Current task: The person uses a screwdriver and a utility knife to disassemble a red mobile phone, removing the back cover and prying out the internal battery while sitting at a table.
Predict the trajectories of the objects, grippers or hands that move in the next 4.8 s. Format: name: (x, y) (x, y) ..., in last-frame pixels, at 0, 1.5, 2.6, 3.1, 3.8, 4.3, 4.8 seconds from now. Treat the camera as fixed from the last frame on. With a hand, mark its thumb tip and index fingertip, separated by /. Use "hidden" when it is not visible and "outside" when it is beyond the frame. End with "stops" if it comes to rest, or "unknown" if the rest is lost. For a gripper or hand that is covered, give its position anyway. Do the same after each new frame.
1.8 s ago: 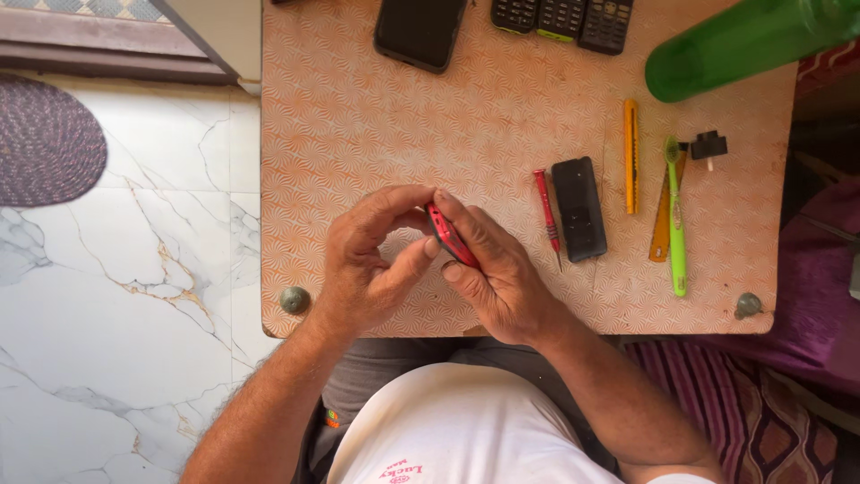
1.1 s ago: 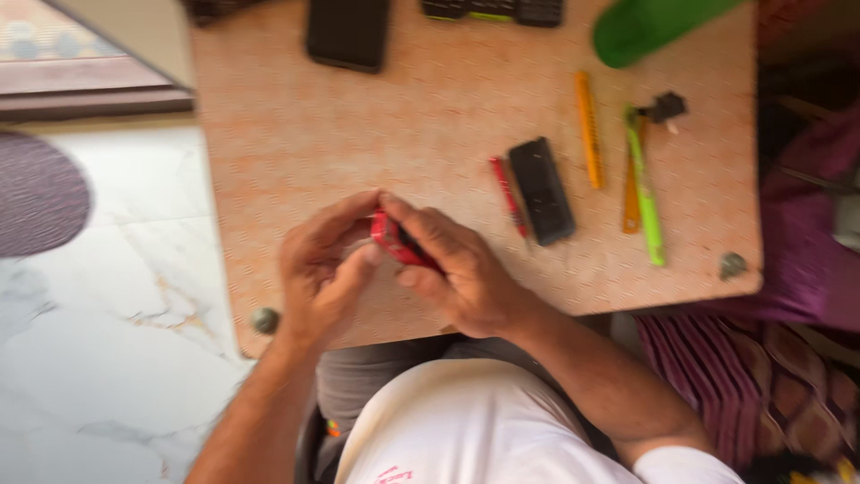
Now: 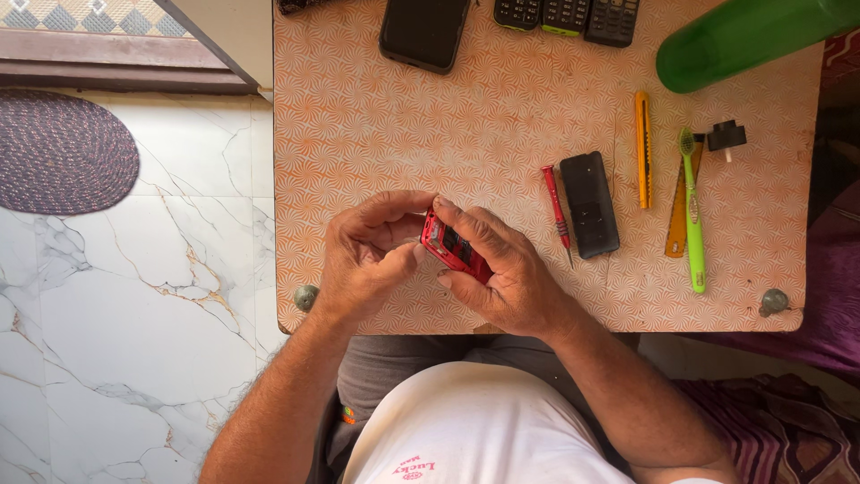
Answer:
red mobile phone body: (453, 246) (450, 244) (462, 236) (462, 231) (469, 230) (468, 221) (460, 229)
left hand: (420, 248)/(428, 199) (412, 246)/(428, 190) (439, 252)/(441, 179) (457, 260)/(440, 167) (481, 275)/(448, 162) (460, 262)/(441, 172) (447, 240)/(433, 186)
right hand: (442, 282)/(442, 204) (456, 287)/(446, 195) (464, 286)/(458, 186) (483, 255)/(456, 179) (487, 245)/(466, 176) (480, 270)/(459, 183) (462, 272)/(453, 197)

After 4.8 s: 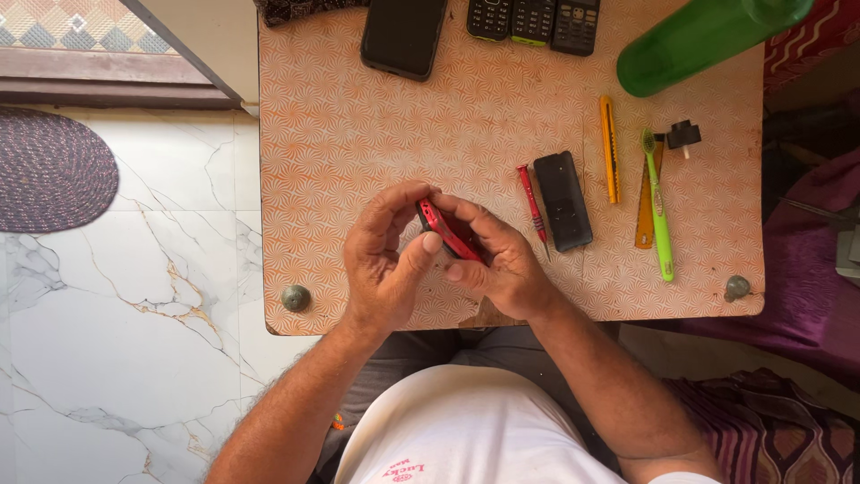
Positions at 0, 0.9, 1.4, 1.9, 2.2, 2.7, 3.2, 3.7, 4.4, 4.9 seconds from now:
red mobile phone body: (449, 231) (441, 223) (452, 228) (468, 237) (462, 219) (464, 217) (458, 228) (462, 218) stops
left hand: (437, 240)/(423, 191) (444, 242)/(424, 182) (461, 263)/(433, 203) (460, 278)/(463, 221) (442, 261)/(446, 211) (435, 262)/(450, 220) (426, 256)/(445, 228) (436, 272)/(450, 209) (427, 268)/(447, 207) (424, 269)/(448, 214)
right hand: (452, 272)/(442, 203) (458, 256)/(446, 199) (456, 274)/(474, 182) (469, 272)/(458, 183) (458, 276)/(463, 181) (454, 272)/(465, 186) (448, 287)/(450, 204) (447, 277)/(464, 189) stops

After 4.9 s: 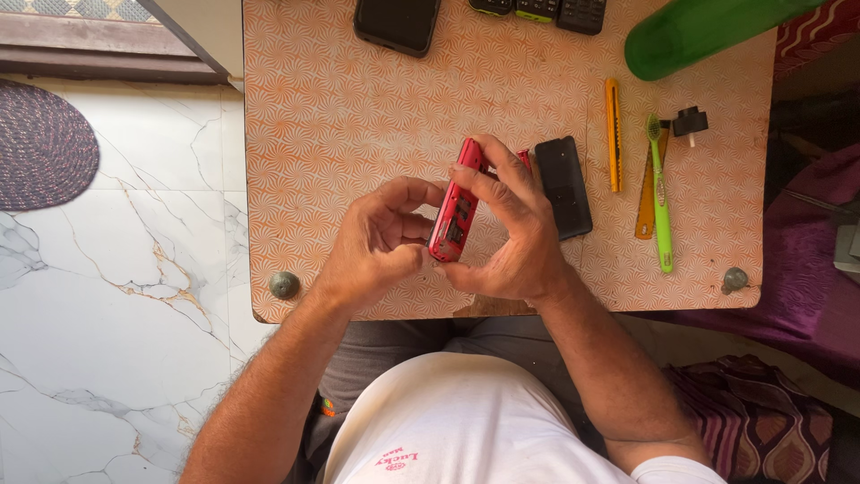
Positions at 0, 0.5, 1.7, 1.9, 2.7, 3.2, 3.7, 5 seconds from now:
red mobile phone body: (457, 202) (447, 218) (437, 245) (438, 251) (435, 258) (433, 224) (431, 192) (451, 176)
black phone front cover with keypad: hidden hidden hidden hidden (420, 269) (422, 249) (425, 199) (395, 180)
left hand: (416, 252)/(441, 196) (421, 264)/(440, 193) (413, 235)/(421, 165) (409, 234)/(425, 165) (404, 226)/(428, 184) (416, 211)/(421, 151) (437, 219)/(407, 129) (381, 162)/(395, 144)
right hand: (440, 262)/(457, 172) (440, 278)/(438, 188) (440, 305)/(446, 184) (442, 309)/(445, 188) (445, 315)/(435, 207) (443, 304)/(444, 186) (437, 259)/(441, 175) (475, 199)/(453, 161)

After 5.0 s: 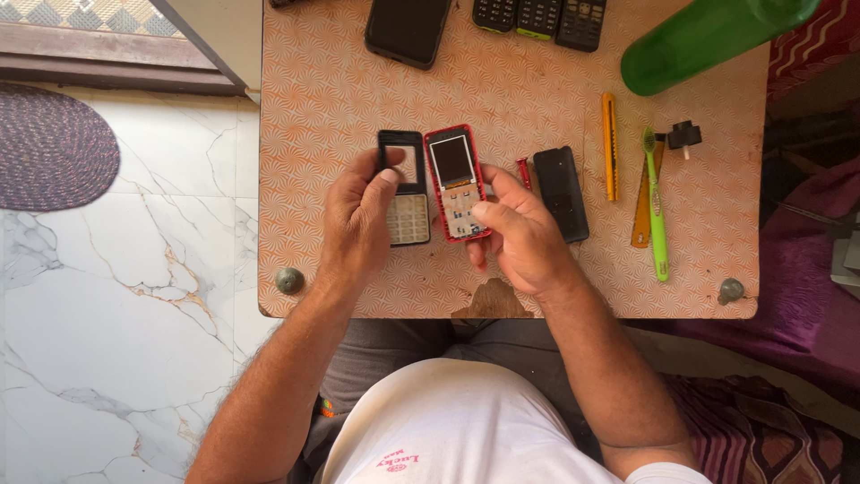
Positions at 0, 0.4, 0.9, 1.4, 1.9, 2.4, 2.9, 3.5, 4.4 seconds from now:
red mobile phone body: (457, 184) (441, 198) (444, 188) (444, 189) (444, 201) (442, 202) (449, 211) stops
black phone front cover with keypad: (403, 187) (371, 173) (365, 153) (361, 170) stops
left hand: (391, 169)/(404, 153) (362, 164)/(349, 143) (352, 151)/(334, 118) (440, 210)/(432, 180) (433, 213)/(437, 197) (432, 212)/(444, 187) (435, 230)/(449, 194) (442, 231)/(452, 193) (440, 238)/(449, 194)
right hand: (479, 206)/(459, 171) (464, 220)/(454, 181) (464, 219)/(450, 193) (458, 231)/(447, 205) (469, 215)/(494, 186) (462, 220)/(490, 174) (456, 221)/(482, 170) (459, 220)/(485, 174) (456, 221)/(492, 189)

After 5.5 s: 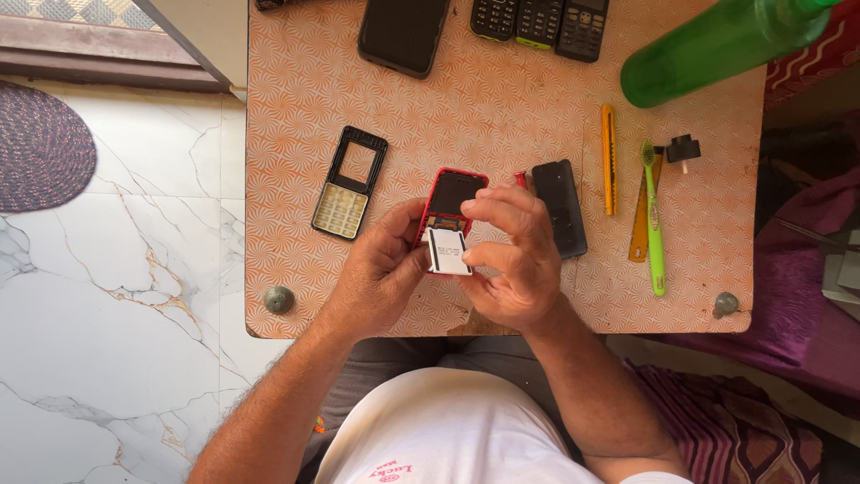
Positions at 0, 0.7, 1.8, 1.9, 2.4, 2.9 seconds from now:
red mobile phone body: (451, 218) (451, 221) (452, 238) (452, 238) (463, 264) (478, 252)
left hand: (438, 251)/(445, 206) (437, 249)/(448, 208) (435, 261)/(454, 220) (432, 262)/(457, 222) (435, 281)/(479, 248) (453, 280)/(477, 238)
right hand: (441, 260)/(473, 250) (440, 260)/(484, 242) (451, 273)/(466, 261) (438, 302)/(462, 269) (542, 305)/(513, 236) (516, 328)/(460, 253)

